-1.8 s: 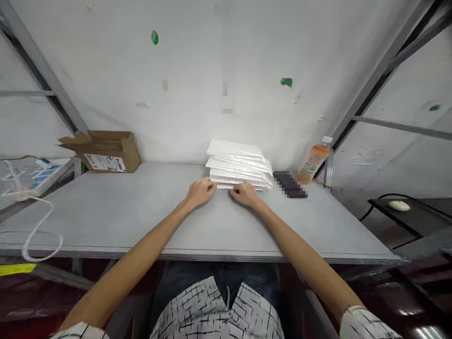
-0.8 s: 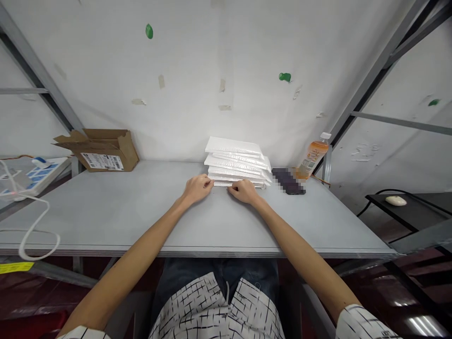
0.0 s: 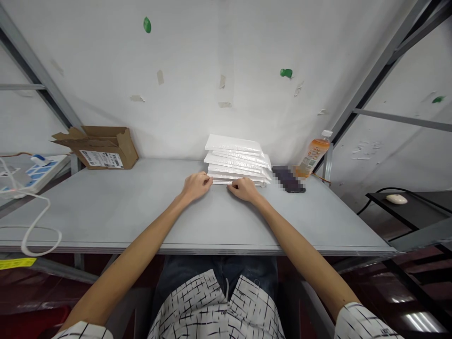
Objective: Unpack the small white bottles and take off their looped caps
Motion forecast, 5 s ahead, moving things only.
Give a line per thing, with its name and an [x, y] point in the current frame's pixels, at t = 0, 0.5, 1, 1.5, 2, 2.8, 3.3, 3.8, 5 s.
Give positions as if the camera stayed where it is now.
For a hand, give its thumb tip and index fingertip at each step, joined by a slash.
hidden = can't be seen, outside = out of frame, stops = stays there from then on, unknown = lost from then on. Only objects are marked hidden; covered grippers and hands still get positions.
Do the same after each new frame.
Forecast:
white bubble mailer: [234, 143] [234, 143] [234, 143] [231, 144] [220, 127] [215, 170] [216, 171] [224, 178] [209, 169]
left hand: [210, 177]/[206, 189] [210, 177]/[205, 188] [210, 178]/[204, 189] [210, 177]/[205, 188] [210, 171]/[201, 183] [206, 179]/[209, 170] [208, 179]/[204, 169] [210, 189]/[216, 166] [210, 180]/[211, 167]
right hand: [230, 186]/[235, 194] [230, 186]/[235, 194] [247, 154]/[243, 144] [249, 150]/[244, 147] [245, 136]/[243, 132] [227, 172]/[223, 170] [236, 165]/[235, 164] unknown

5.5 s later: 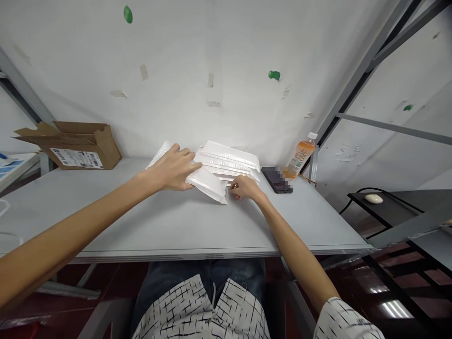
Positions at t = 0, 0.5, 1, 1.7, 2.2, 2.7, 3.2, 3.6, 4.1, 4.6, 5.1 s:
white bubble mailer: [194, 175] [196, 180] [199, 185] [180, 184] [159, 169] [164, 165] stops
small white bottle with looped cap: hidden [230, 199] [232, 194] [230, 195] [231, 195] [229, 196] [215, 199] [209, 196] [205, 191] [210, 191] [205, 188]
small white bottle with looped cap: hidden hidden hidden [226, 189] [227, 189] [228, 189] [215, 195] [213, 191] stops
left hand: [197, 186]/[199, 175] [198, 188]/[201, 177] [195, 189]/[201, 176] [172, 187]/[176, 178] [161, 174]/[165, 172] [169, 175]/[173, 168] [208, 207]/[213, 194] [207, 202]/[212, 191] [207, 194]/[210, 191] [201, 185]/[199, 190] [204, 192]/[206, 188]
right hand: [234, 193]/[232, 197] [232, 197]/[227, 194] [233, 201]/[233, 195] [235, 199]/[239, 196] [239, 201]/[239, 194] [237, 201]/[239, 196] [215, 205]/[220, 200] [211, 198]/[214, 195] [205, 192]/[208, 189] [207, 194]/[209, 191] [209, 195]/[211, 192]

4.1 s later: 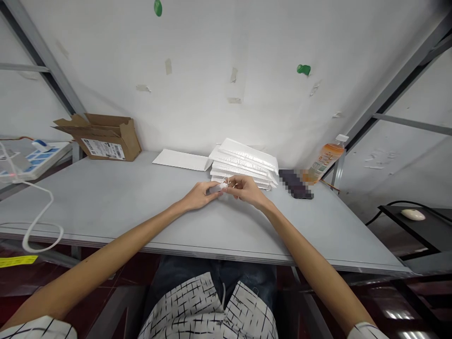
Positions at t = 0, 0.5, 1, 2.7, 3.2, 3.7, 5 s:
small white bottle with looped cap: [221, 188] [226, 189] [221, 186] [173, 172] stops
small white bottle with looped cap: [225, 186] [230, 187] [228, 186] [180, 173] stops
left hand: [223, 192]/[225, 189] [217, 182]/[215, 187] [220, 190]/[222, 186] [182, 182]/[184, 176] [179, 182]/[184, 175] [179, 181]/[182, 176] [191, 148]/[189, 151]
right hand: [223, 190]/[224, 187] [223, 192]/[225, 189] [225, 193]/[227, 190] [227, 195]/[223, 197] [227, 196]/[224, 200] [227, 196]/[223, 200] [274, 162]/[278, 156]

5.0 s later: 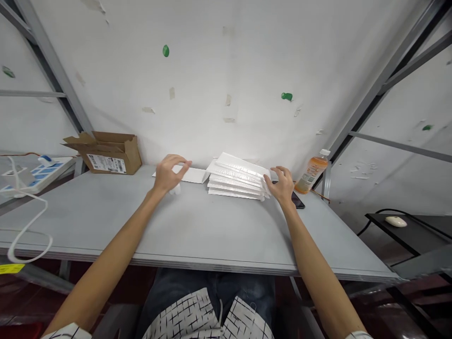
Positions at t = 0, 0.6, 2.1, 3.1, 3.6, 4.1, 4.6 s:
white bubble mailer: [244, 165] [244, 165] [228, 187] [229, 189] [228, 190] [226, 189] [220, 191]
left hand: [190, 163]/[189, 166] [214, 188]/[211, 197] [225, 207]/[221, 177] [223, 205]/[225, 178] [226, 203]/[226, 183] [219, 198]/[221, 183] [215, 198]/[220, 183]
right hand: [267, 174]/[270, 169] [260, 179]/[264, 172] [249, 187]/[251, 180] [254, 172]/[256, 185] [248, 179]/[249, 183] [244, 182]/[244, 187] [244, 185]/[246, 191]

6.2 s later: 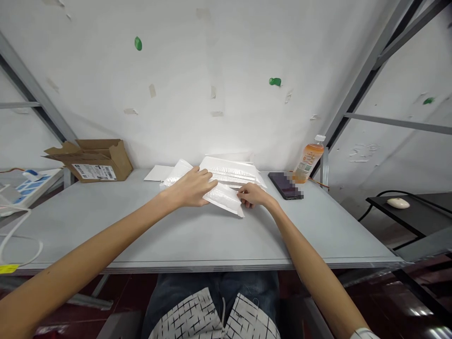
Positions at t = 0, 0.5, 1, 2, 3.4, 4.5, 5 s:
white bubble mailer: [206, 189] [204, 184] [208, 182] [199, 177] [199, 175] hidden [174, 171]
left hand: [211, 195]/[209, 190] [211, 192]/[207, 188] [209, 189]/[208, 185] [203, 185]/[199, 178] [199, 181]/[204, 179] unknown
right hand: [240, 197]/[243, 201] [237, 195]/[242, 200] [239, 195]/[242, 197] [234, 194]/[233, 195] [241, 199]/[233, 194] [240, 198]/[238, 196] [240, 197]/[238, 196]

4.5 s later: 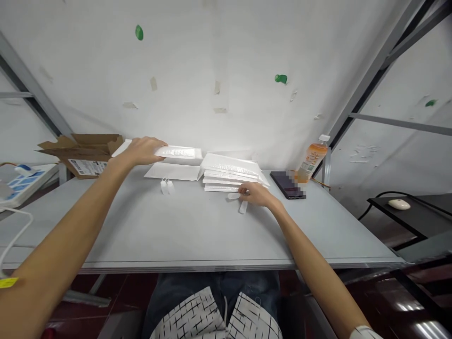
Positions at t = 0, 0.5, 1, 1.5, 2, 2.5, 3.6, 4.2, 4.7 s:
small white bottle with looped cap: [243, 206] [245, 206] [243, 207] [242, 207] [243, 208] [237, 198] [218, 194] [148, 153] [155, 182]
small white bottle with looped cap: [233, 196] [234, 196] [232, 196] [231, 195] [231, 195] [230, 183] [244, 164] [234, 187] [217, 190]
right hand: [243, 197]/[240, 196] [243, 197]/[240, 196] [241, 197]/[240, 196] [239, 198]/[240, 200] [240, 198]/[240, 199] [237, 187]/[235, 184] [235, 173]/[234, 171] [228, 189]/[230, 187] [220, 188]/[223, 188]

